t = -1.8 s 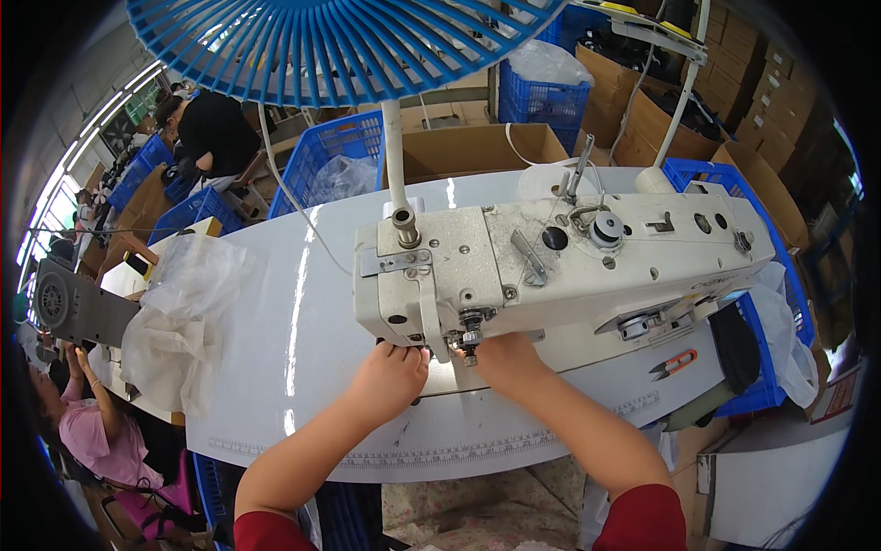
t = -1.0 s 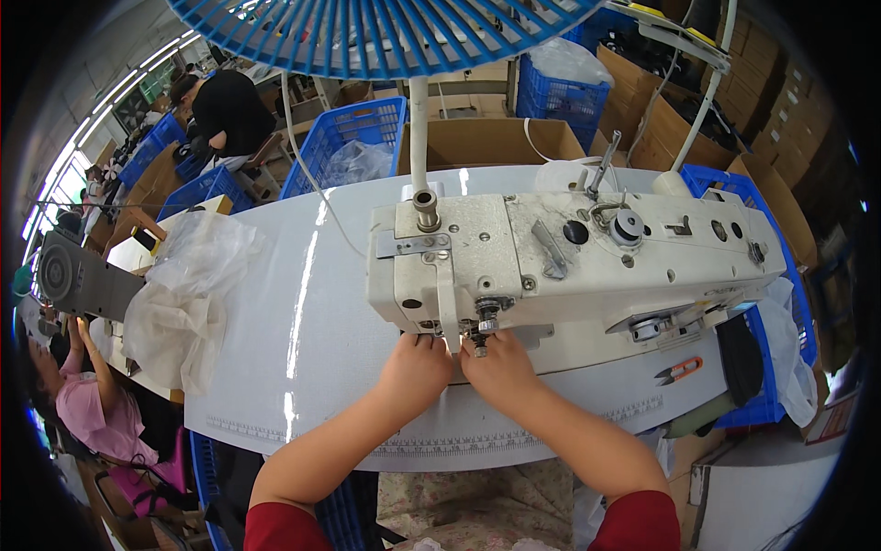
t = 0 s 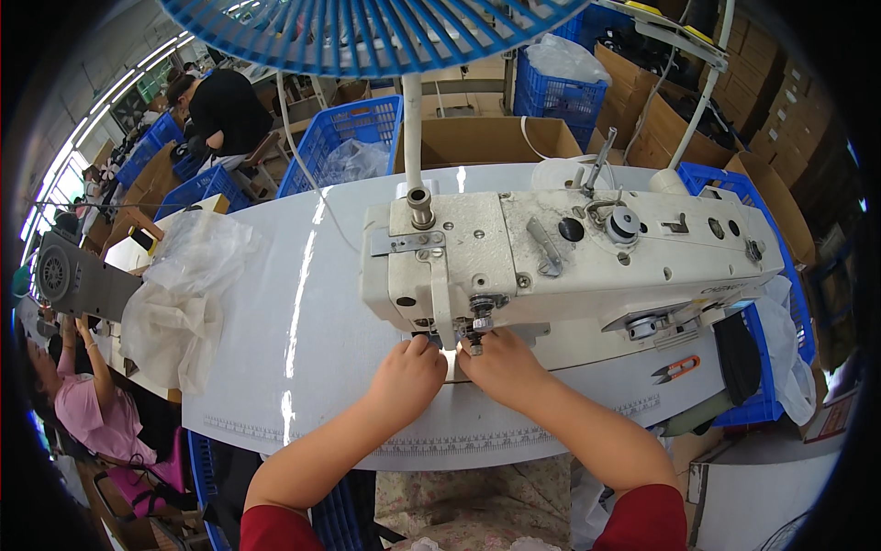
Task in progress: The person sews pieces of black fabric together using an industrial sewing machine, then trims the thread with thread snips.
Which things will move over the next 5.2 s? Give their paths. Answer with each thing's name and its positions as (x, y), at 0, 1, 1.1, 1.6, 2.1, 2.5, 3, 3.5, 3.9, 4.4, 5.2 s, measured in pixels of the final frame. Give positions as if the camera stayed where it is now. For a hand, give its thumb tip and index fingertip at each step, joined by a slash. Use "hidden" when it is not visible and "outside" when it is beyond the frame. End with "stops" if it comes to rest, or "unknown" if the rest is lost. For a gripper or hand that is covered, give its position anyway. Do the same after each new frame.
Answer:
gray and black stitched shoe lining: (431, 339) (433, 340) (433, 339) hidden hidden hidden hidden hidden hidden hidden (364, 265)
left hand: (430, 374)/(430, 371) (427, 375)/(429, 366) (429, 373)/(430, 365) (429, 363)/(431, 354) (427, 365)/(433, 350) (431, 361)/(431, 350) (420, 355)/(422, 349) (424, 345)/(420, 344) (425, 343)/(416, 348) (423, 343)/(416, 342) (384, 338)/(384, 328)
right hand: (474, 361)/(475, 356) (474, 357)/(470, 350) (478, 360)/(469, 350) (474, 355)/(472, 351) (476, 358)/(460, 341) (470, 354)/(459, 341) (462, 345)/(471, 342) (457, 344)/(473, 346) (468, 353)/(469, 355) (468, 353)/(469, 352) (664, 378)/(664, 364)

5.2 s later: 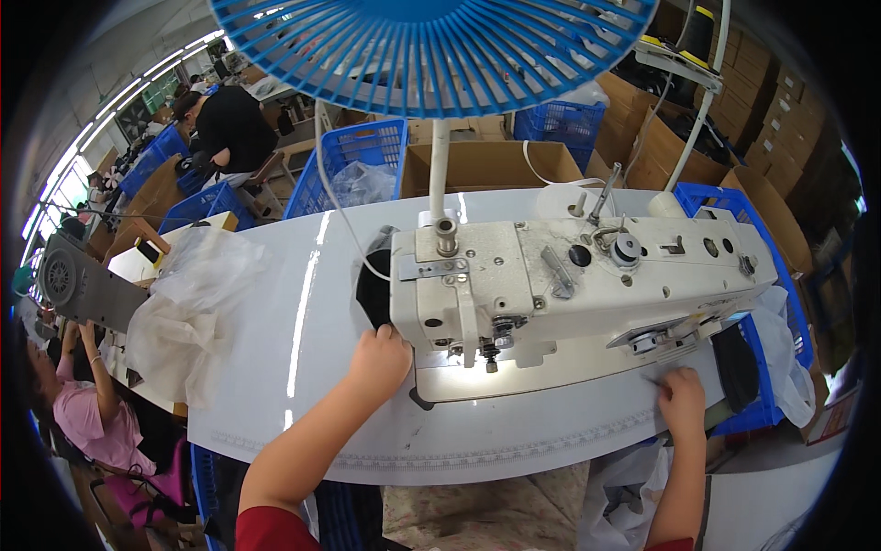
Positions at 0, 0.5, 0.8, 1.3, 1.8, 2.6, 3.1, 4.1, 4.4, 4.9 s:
orange thread snips: (665, 387) (455, 375) (442, 360) (441, 378) (441, 401) (447, 436) (485, 454) outside outside outside
gray and black stitched shoe lining: (376, 287) (380, 296) (384, 298) (381, 297) (312, 298) (381, 463) (395, 474) (428, 524) (435, 529) (435, 529)
left hand: (395, 358)/(396, 348) (402, 358)/(402, 335) (402, 359)/(402, 336) (401, 359)/(404, 345) (344, 346)/(339, 328) (314, 461)/(345, 432) (319, 475)/(355, 452) (415, 518)/(419, 487) (426, 524)/(430, 492) (430, 525)/(436, 493)
right hand: (666, 390)/(665, 377) (461, 383)/(461, 365) (450, 372)/(453, 360) (446, 370)/(447, 360) (454, 413)/(453, 387) (431, 456)/(432, 406) (460, 465)/(474, 446) (474, 520)/(464, 515) (496, 522)/(477, 521) (495, 523)/(484, 521)

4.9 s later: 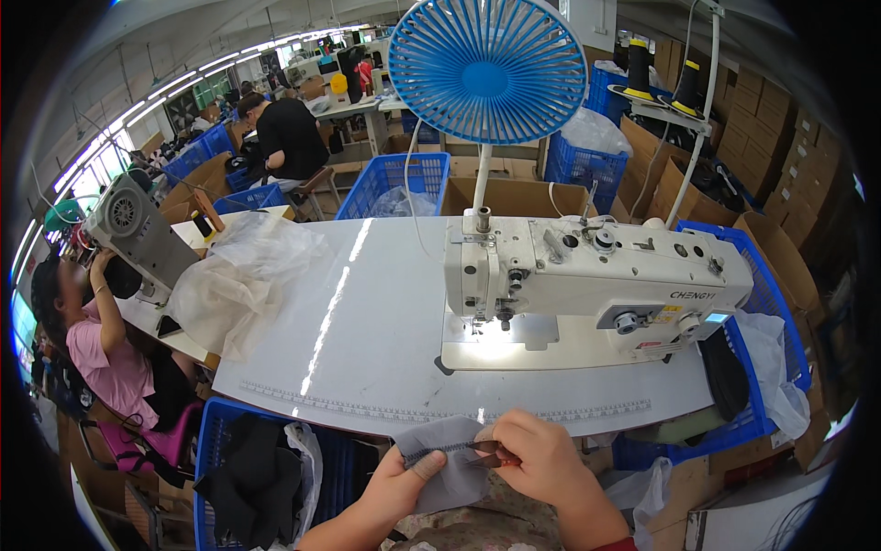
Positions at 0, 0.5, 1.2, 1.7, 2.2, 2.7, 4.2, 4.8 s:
orange thread snips: (497, 455) (509, 451) (508, 461) (518, 458) (533, 453) (519, 463) (507, 468) (503, 468)
left hand: (440, 451)/(448, 431) (447, 460)/(457, 435) (460, 465)/(470, 440) (456, 460)/(468, 437) (446, 455)/(454, 430) (451, 472)/(450, 445) (451, 489)/(449, 459) (446, 487)/(451, 461)
right hand: (497, 454)/(489, 444) (500, 455)/(500, 444) (505, 470)/(508, 455) (512, 466)/(508, 445) (509, 469)/(520, 441) (507, 475)/(519, 447) (497, 482)/(514, 460) (497, 481)/(512, 464)

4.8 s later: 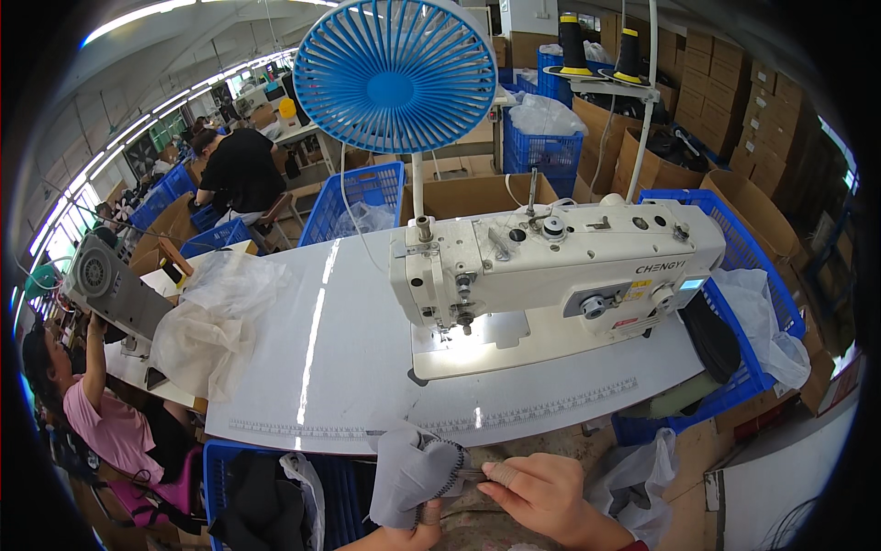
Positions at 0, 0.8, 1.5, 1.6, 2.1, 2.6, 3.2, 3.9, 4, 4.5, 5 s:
orange thread snips: (482, 474) (552, 434) (489, 419) (498, 409) (498, 392) (532, 369) (537, 371) (518, 367) (523, 365) (518, 370) (497, 378)
gray and black stitched shoe lining: (416, 472) (397, 445) (377, 428) (387, 436) (392, 432) (262, 350) hidden hidden hidden hidden hidden
black fabric shoe upper panel: hidden hidden hidden hidden hidden hidden hidden (248, 508) (248, 508) (159, 496) (256, 386)
left hand: (433, 498)/(434, 472) (356, 439)/(379, 406) (304, 420)/(342, 394) (313, 432)/(345, 406) (327, 431)/(359, 411) (246, 379)/(252, 360) (384, 238)/(387, 242) (268, 498)/(245, 485) (287, 489)/(258, 468) (160, 507)/(164, 502) (303, 409)/(308, 382)
right hand: (479, 487)/(489, 470) (514, 442)/(522, 410) (454, 447)/(454, 412) (457, 432)/(465, 399) (450, 421)/(460, 376) (505, 369)/(519, 379) (509, 385)/(509, 382) (511, 377)/(514, 353) (513, 374)/(518, 352) (512, 372)/(511, 355) (493, 388)/(498, 359)

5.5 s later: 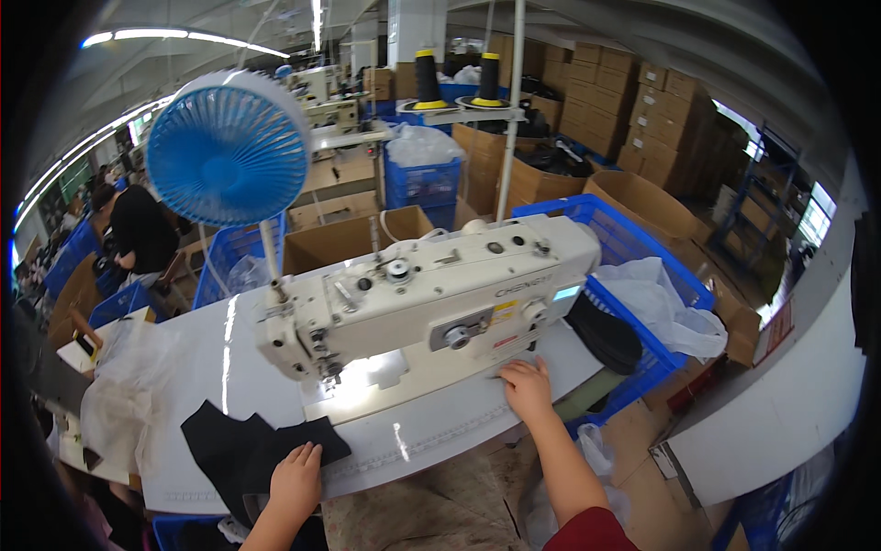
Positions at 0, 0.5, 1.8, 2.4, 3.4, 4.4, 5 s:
orange thread snips: (450, 399) (513, 374) stops
black fabric shoe upper panel: (252, 452) (254, 450) (293, 480) (310, 471) (315, 475) stops
black oval fabric insole: (603, 332) (595, 328) (425, 415) (427, 402) (426, 396) (422, 386) (424, 384)
left hand: (317, 471)/(318, 450) (315, 474)/(317, 453) (335, 450)/(332, 427) (350, 442)/(338, 408) (351, 443)/(341, 406) (345, 438)/(338, 401) (345, 430)/(337, 398)
right hand: (508, 381)/(501, 374) (591, 335)/(600, 326) (426, 441)/(411, 421) (359, 415)/(353, 398) (360, 414)/(358, 406) (357, 408)/(356, 401) (354, 401)/(353, 399)

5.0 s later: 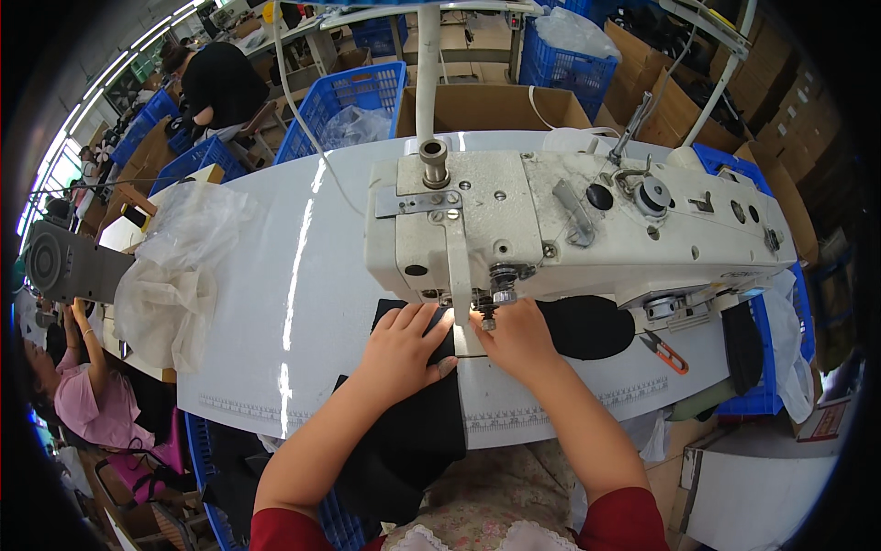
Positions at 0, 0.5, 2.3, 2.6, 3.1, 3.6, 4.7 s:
black fabric shoe upper panel: (407, 422) (407, 420) (407, 419) (407, 421) (405, 423) (399, 412) (388, 386)
black oval fabric insole: (567, 326) (565, 327) (561, 324) (561, 324) (568, 327) (557, 352) (496, 387)
left hand: (452, 360)/(454, 316) (451, 359)/(444, 317) (452, 358)/(453, 315) (453, 357)/(455, 314) (456, 367)/(434, 312) (451, 357)/(442, 313) (439, 396)/(448, 342)

